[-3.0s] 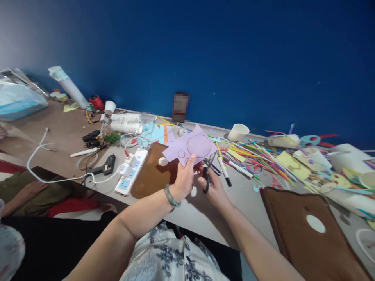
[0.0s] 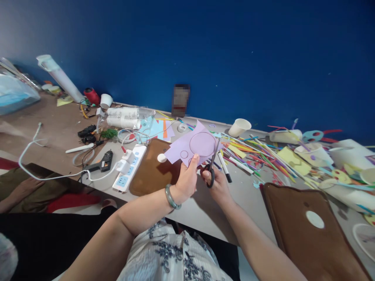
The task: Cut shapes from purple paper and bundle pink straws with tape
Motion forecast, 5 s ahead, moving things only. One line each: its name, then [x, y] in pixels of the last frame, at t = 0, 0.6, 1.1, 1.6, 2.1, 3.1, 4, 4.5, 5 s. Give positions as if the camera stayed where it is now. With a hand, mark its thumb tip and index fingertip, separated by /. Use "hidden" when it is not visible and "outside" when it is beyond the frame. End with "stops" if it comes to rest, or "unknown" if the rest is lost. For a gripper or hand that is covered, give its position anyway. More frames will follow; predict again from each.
right hand: [202, 169]/[201, 173] [203, 170]/[203, 175] [203, 169]/[204, 176] [203, 169]/[206, 177] [204, 170]/[206, 178] [208, 170]/[209, 177] stops

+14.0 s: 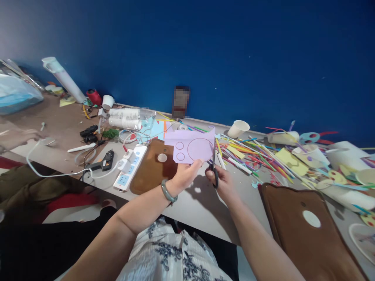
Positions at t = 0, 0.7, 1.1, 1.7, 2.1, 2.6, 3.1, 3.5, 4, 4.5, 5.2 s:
left hand: [204, 159]/[201, 163] [201, 157]/[200, 165] [201, 157]/[200, 166] [207, 156]/[203, 161] [208, 158]/[206, 157] [209, 158]/[206, 155] [207, 159]/[203, 159] [206, 159]/[203, 162] [206, 158]/[202, 161] stops

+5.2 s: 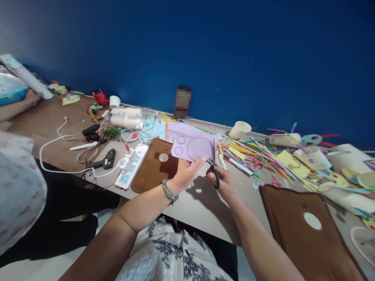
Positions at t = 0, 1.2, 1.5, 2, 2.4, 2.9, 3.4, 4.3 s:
left hand: [208, 155]/[202, 159] [207, 154]/[204, 156] [207, 154]/[204, 155] [211, 157]/[206, 151] [209, 157]/[205, 152] [210, 156]/[204, 158] [211, 157]/[207, 153] [212, 158]/[206, 152]

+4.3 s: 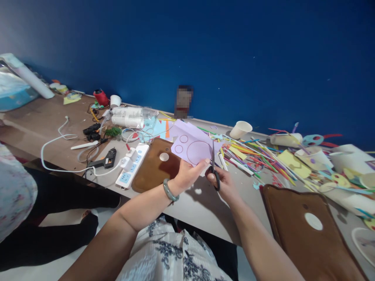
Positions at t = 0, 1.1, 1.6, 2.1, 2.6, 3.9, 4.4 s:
left hand: [213, 158]/[207, 152] [211, 157]/[206, 157] [209, 157]/[204, 160] [208, 157]/[205, 162] [208, 155]/[204, 159] [210, 158]/[205, 155] [208, 157]/[205, 156]

